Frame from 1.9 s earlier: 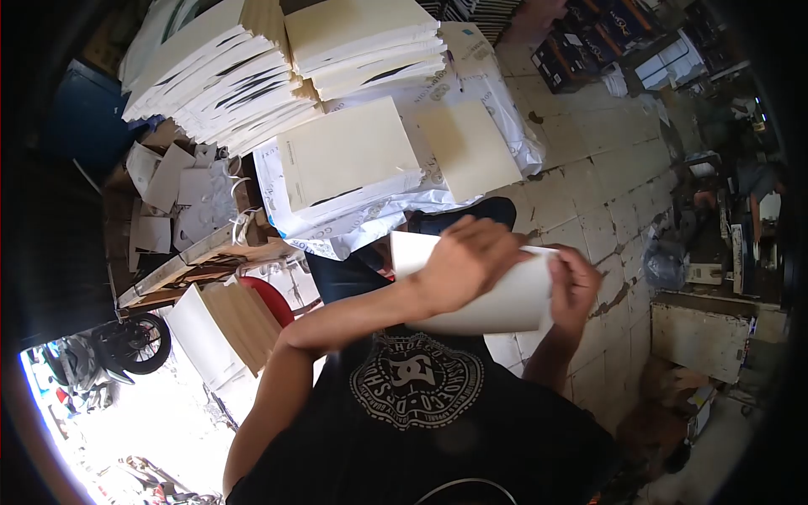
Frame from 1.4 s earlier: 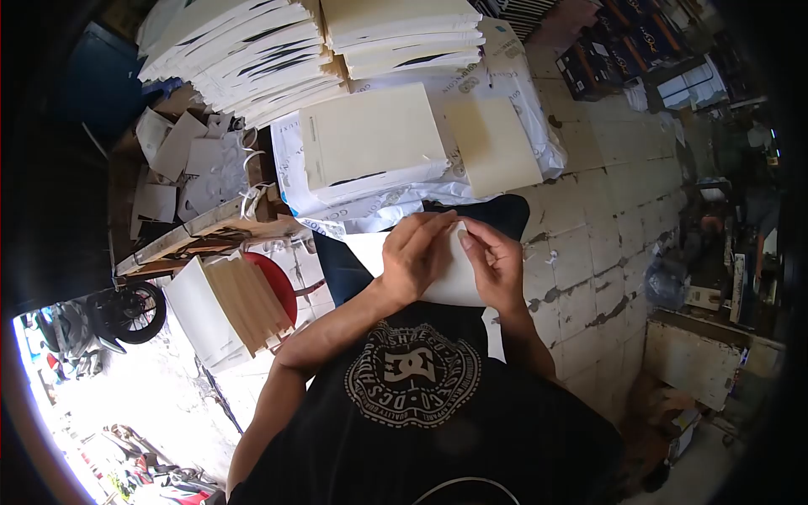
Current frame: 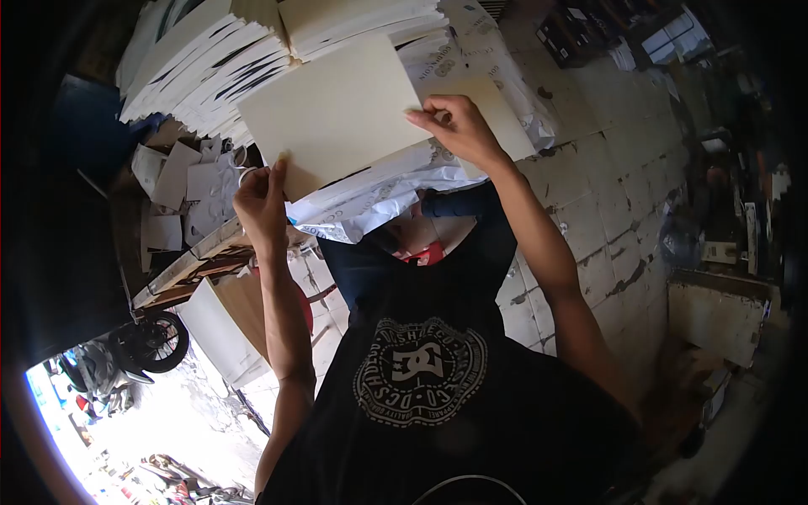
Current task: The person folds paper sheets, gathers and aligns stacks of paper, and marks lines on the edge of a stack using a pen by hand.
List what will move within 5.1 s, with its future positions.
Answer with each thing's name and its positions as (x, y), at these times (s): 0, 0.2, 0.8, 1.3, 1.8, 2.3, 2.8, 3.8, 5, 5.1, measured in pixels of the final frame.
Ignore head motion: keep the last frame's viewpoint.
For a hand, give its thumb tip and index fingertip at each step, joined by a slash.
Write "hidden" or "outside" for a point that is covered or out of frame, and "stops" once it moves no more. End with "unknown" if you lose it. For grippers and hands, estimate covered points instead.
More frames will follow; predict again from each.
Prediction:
cream folded paper sheet: (333, 114) (346, 125) (353, 129) (354, 130) (350, 131) (348, 133) (348, 131) (338, 136) hidden hidden
cream folded paper sheet: (497, 119) (497, 119) (497, 119) (497, 119) (497, 119) (497, 119) (497, 119) (497, 119) (496, 121) (516, 107)
left hand: (280, 162)/(281, 168) (290, 159)/(290, 175) (297, 157)/(291, 173) (297, 157)/(293, 173) (299, 159)/(292, 172) (300, 160)/(292, 171) (301, 172)/(283, 178) (295, 248)/(307, 242) (342, 159)/(319, 129) (432, 201)/(421, 150)
right hand: (411, 116)/(427, 121) (409, 125)/(427, 126) (410, 129)/(431, 134) (410, 129)/(430, 134) (412, 133)/(432, 136) (412, 133)/(428, 134) (408, 135)/(419, 116) (294, 192)/(292, 166) (549, 123)/(550, 115) (558, 130)/(560, 126)

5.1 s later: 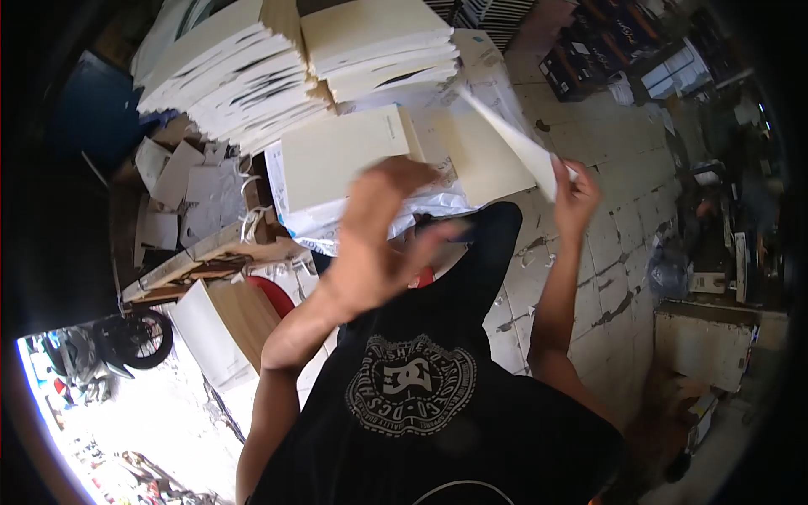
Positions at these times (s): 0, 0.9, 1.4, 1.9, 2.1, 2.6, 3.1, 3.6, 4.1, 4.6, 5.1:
cream folded paper sheet: (515, 141) (421, 239) (389, 161) (344, 150) (344, 152) (343, 152) (344, 151) (344, 153) (348, 156) (336, 161) (173, 36)
cream block of printed pages: (346, 154) (346, 154) (346, 154) (346, 154) (346, 154) (346, 154) (346, 154) (346, 154) (346, 154) (346, 154) (181, 56)
left hand: (434, 223)/(429, 177) (372, 234)/(367, 229) (241, 212)/(234, 213) (291, 220)/(282, 212) (290, 217)/(283, 211) (280, 209)/(286, 214) (288, 204)/(296, 220) (289, 203)/(297, 219) (290, 204)/(297, 219) (285, 209)/(293, 232) (260, 245)/(276, 256)
right hand: (552, 165)/(555, 160) (474, 235)/(472, 230) (462, 153)/(465, 139) (399, 153)/(403, 150) (397, 155)/(402, 152) (394, 158)/(400, 153) (393, 156)/(399, 157) (394, 158)/(411, 163) (319, 234)/(315, 186) (362, 215)/(366, 160) (195, 62)/(141, 42)

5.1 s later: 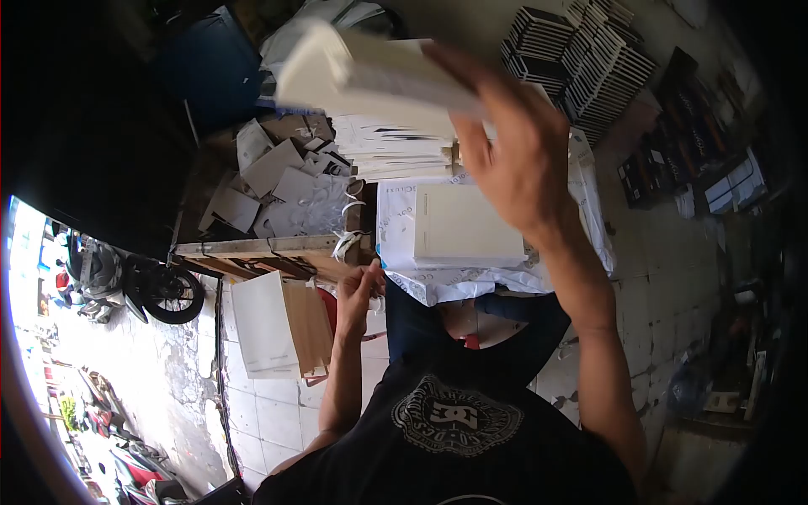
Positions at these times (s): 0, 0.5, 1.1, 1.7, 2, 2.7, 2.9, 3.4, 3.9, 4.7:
cream folded paper sheet: (385, 54) (358, 66) (372, 58) stops
cream folded paper sheet: (568, 244) (568, 244) (568, 244) (568, 244) (568, 244) (568, 244) (568, 244) (568, 244) (568, 244) (599, 249)
cream block of printed pages: (385, 76) (360, 76) (373, 66) stops
thick stack of printed pages: (467, 226) (467, 226) (478, 223) (512, 253) (519, 272) (468, 227) (476, 240) (478, 220) (492, 225) (484, 257)
left hand: (372, 264)/(381, 278) (387, 256)/(388, 257) (421, 248)/(421, 252) (453, 299)/(457, 296) (404, 285)/(438, 303) (402, 212)/(422, 200) (401, 221)/(424, 202) (430, 248)/(428, 189) (446, 200)/(442, 209) (538, 267)/(543, 231)
right hand: (452, 107)/(432, 64) (329, 97)/(348, 65) (483, 281)/(498, 259) (485, 271)/(494, 266) (500, 298)/(542, 259) (500, 257)/(527, 204) (531, 250)/(517, 207) (506, 251)/(517, 199) (528, 208)/(529, 216) (633, 284)/(636, 282)

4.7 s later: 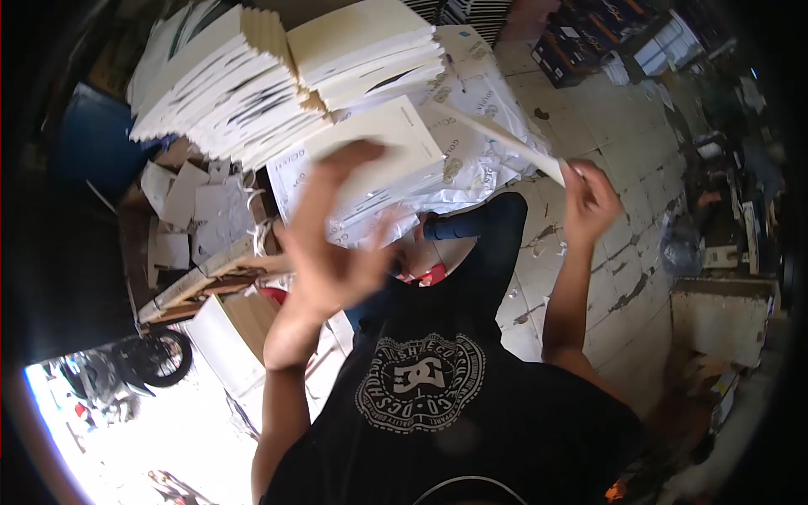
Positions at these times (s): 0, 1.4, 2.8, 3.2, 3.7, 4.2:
cream folded paper sheet: (502, 139) (473, 111) (356, 146) (357, 147) stops
left hand: (388, 198)/(374, 153) (226, 230)/(207, 233) (329, 208)/(329, 214) stops
right hand: (563, 167)/(567, 163) (546, 152)/(552, 132) (422, 140)/(424, 133) (424, 140)/(431, 145) (424, 141)/(433, 145) (386, 178)/(394, 142)

